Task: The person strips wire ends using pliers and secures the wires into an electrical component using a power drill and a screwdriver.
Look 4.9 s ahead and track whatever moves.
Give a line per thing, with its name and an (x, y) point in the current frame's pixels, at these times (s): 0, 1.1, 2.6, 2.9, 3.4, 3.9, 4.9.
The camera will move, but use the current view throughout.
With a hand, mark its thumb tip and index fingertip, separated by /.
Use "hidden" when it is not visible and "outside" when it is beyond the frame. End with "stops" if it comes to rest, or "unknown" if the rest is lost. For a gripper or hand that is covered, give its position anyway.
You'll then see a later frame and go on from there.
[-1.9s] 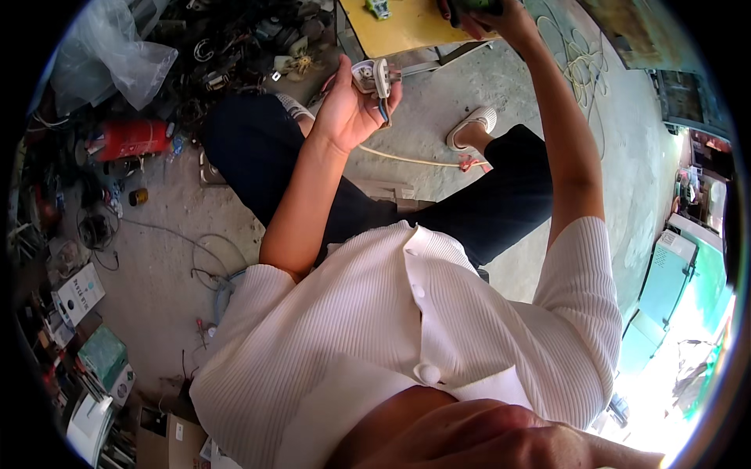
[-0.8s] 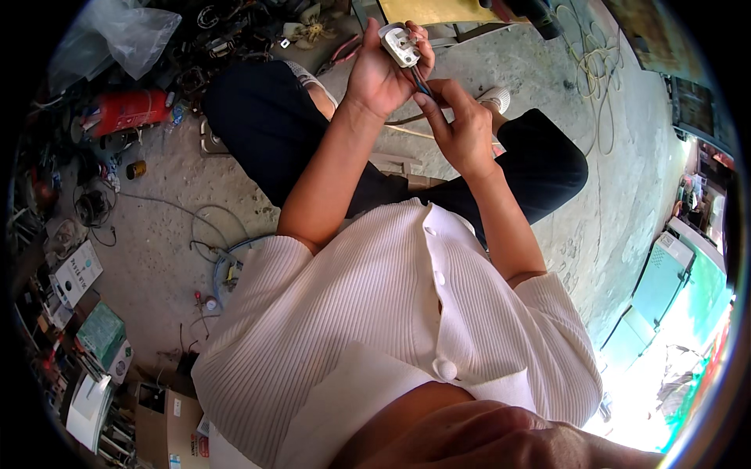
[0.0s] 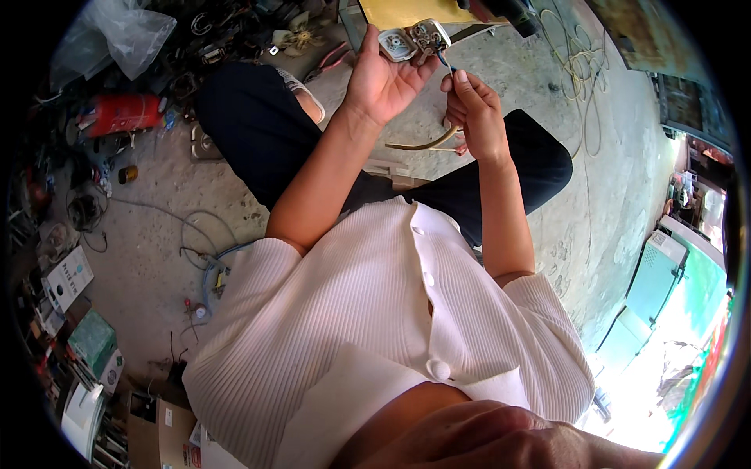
white plug body with pins: (429, 36) (450, 49) (454, 60) (457, 56) (452, 65) (451, 58) (425, 74)
white plug cover: (397, 45) (413, 63) (402, 73) (398, 72) (369, 98) (326, 82) (326, 82)
yellowish power cable: (432, 143) (443, 147) (435, 140) (435, 134) (436, 128) (438, 115) (423, 150)
left hand: (369, 29)/(419, 22) (439, 67)/(441, 42) (388, 53)/(427, 59) (390, 59)/(414, 63) (368, 97)/(365, 98) (426, 48)/(447, 61) (398, 48)/(441, 62)
right hand: (460, 71)/(445, 89) (476, 83)/(459, 99) (476, 79)/(458, 79) (478, 75)/(460, 76) (471, 81)/(456, 84) (468, 74)/(455, 72) (439, 100)/(422, 105)

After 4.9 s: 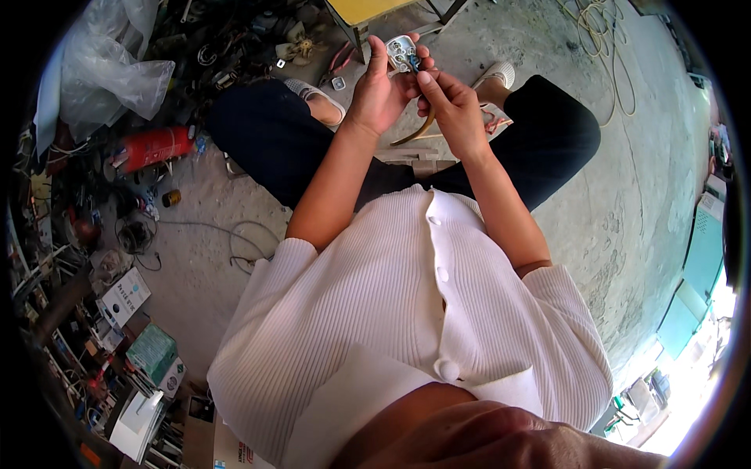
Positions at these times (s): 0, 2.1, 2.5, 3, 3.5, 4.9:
white plug body with pins: (401, 54) (419, 53) (430, 53) (438, 52) (435, 54) (404, 53)
left hand: (365, 37)/(417, 38) (381, 41)/(423, 47) (402, 47)/(419, 44) (420, 59)/(414, 41) (426, 68)/(422, 53) (389, 61)/(407, 49)
right hand: (423, 76)/(410, 86) (442, 76)/(428, 48) (446, 66)/(438, 49) (445, 68)/(434, 52) (446, 66)/(438, 51) (408, 81)/(426, 46)

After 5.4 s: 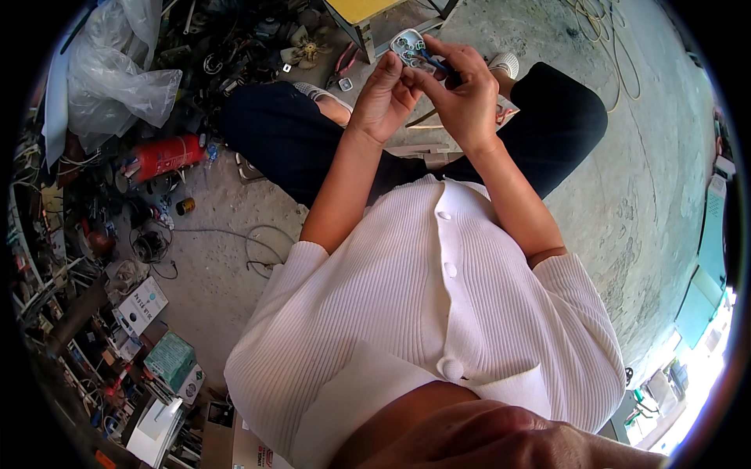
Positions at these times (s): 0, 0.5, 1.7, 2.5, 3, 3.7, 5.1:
yellowish power cable: (420, 118) (423, 119) (418, 109) (413, 106) (412, 100) (416, 87) (394, 81)
left hand: (384, 58)/(410, 50) (392, 58)/(402, 67) (381, 55)/(402, 46) (378, 49)/(400, 51) (382, 56)/(397, 53) (416, 65)/(395, 65) (418, 73)/(393, 59)
right hand: (416, 73)/(428, 39) (421, 73)/(431, 41) (427, 72)/(432, 58) (431, 72)/(424, 58) (423, 75)/(427, 67) (425, 62)/(429, 57) (430, 59)/(419, 55)

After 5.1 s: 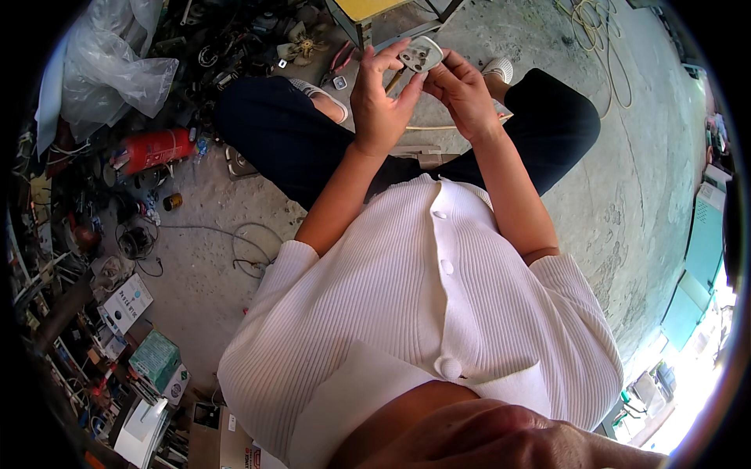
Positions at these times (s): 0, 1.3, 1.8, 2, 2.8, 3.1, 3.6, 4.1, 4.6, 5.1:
white plug body with pins: (420, 55) (340, 14) (336, 24) (335, 27) (336, 31) (339, 31) (335, 36) (329, 39) stops
green cordless drill: hidden outside outside (462, 42) (435, 60) (438, 62) (426, 71) (419, 77) (416, 75) (415, 72)
yellowish power cable: (395, 80) (359, 66) (356, 75) (355, 74) (359, 66) (362, 65) (368, 110) stops
left hand: (420, 73)/(397, 57) (320, 15)/(345, 3) (317, 27)/(341, 7) (315, 30)/(341, 11) (317, 31)/(339, 18) (319, 31)/(345, 16) (312, 35)/(338, 23) (308, 36)/(334, 23) stops
right hand: (433, 60)/(422, 55) outside (468, 20)/(466, 1) (446, 81)/(444, 62) (426, 96)/(423, 78) (429, 97)/(426, 79) (413, 106)/(413, 90) (406, 108)/(406, 93) stops

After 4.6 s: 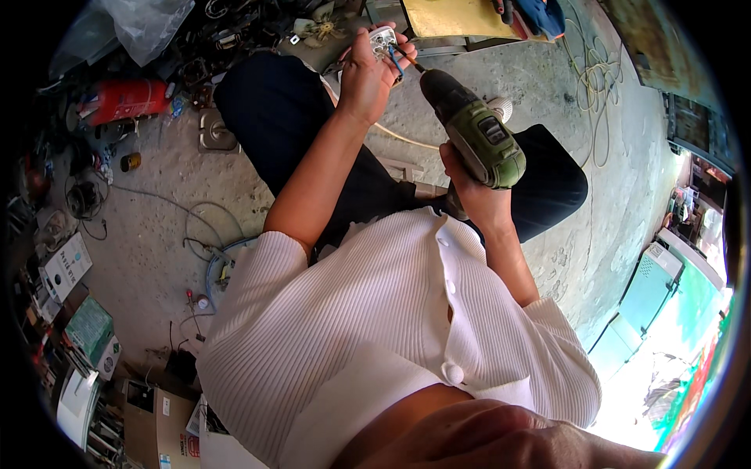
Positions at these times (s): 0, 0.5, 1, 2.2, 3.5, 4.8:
green cordless drill: (475, 131) (474, 128) (475, 128) (462, 128) (450, 132) (546, 73)
left hand: (361, 31)/(393, 28) (358, 30)/(390, 27) (359, 31)/(391, 27) (358, 33)/(389, 30) (352, 37)/(385, 35) (346, 38)/(376, 34)
right hand: (445, 152)/(447, 137) (445, 150)/(449, 135) (449, 150)/(451, 136) (440, 152)/(443, 134) (439, 151)/(437, 137) (504, 85)/(515, 75)

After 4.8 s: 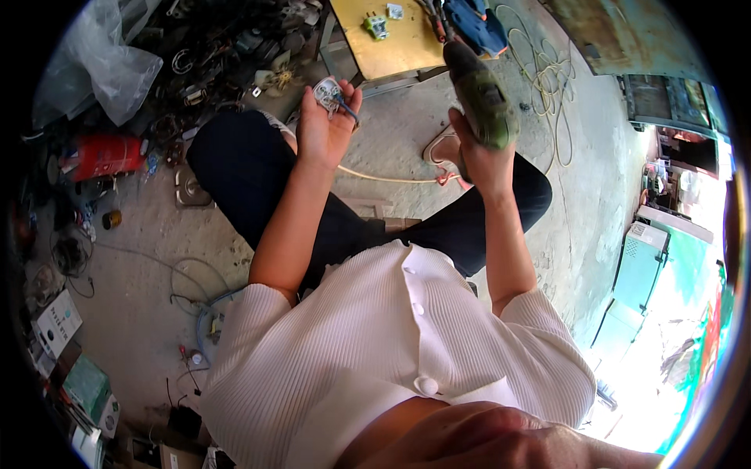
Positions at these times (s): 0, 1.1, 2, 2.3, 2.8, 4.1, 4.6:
white plug body with pins: (329, 94) (344, 89) (357, 101) (361, 103) (354, 105) (335, 98) (325, 139)
green cordless drill: (481, 100) (478, 56) stops
yellowish power cable: (370, 177) (367, 173) (365, 154) (375, 154) (367, 159) (371, 164) (395, 152)
left hand: (305, 89)/(331, 82) (313, 82)/(350, 78) (332, 87)/(366, 85) (331, 85)/(368, 85) (327, 90)/(361, 89) (311, 87)/(343, 85) (313, 128)/(324, 128)
right hand: (452, 115)/(462, 102) (360, 116)/(367, 105) (364, 120)/(373, 121) (379, 120)/(380, 116) (366, 121)/(364, 129) (388, 130)/(384, 141) (426, 130)/(414, 134)

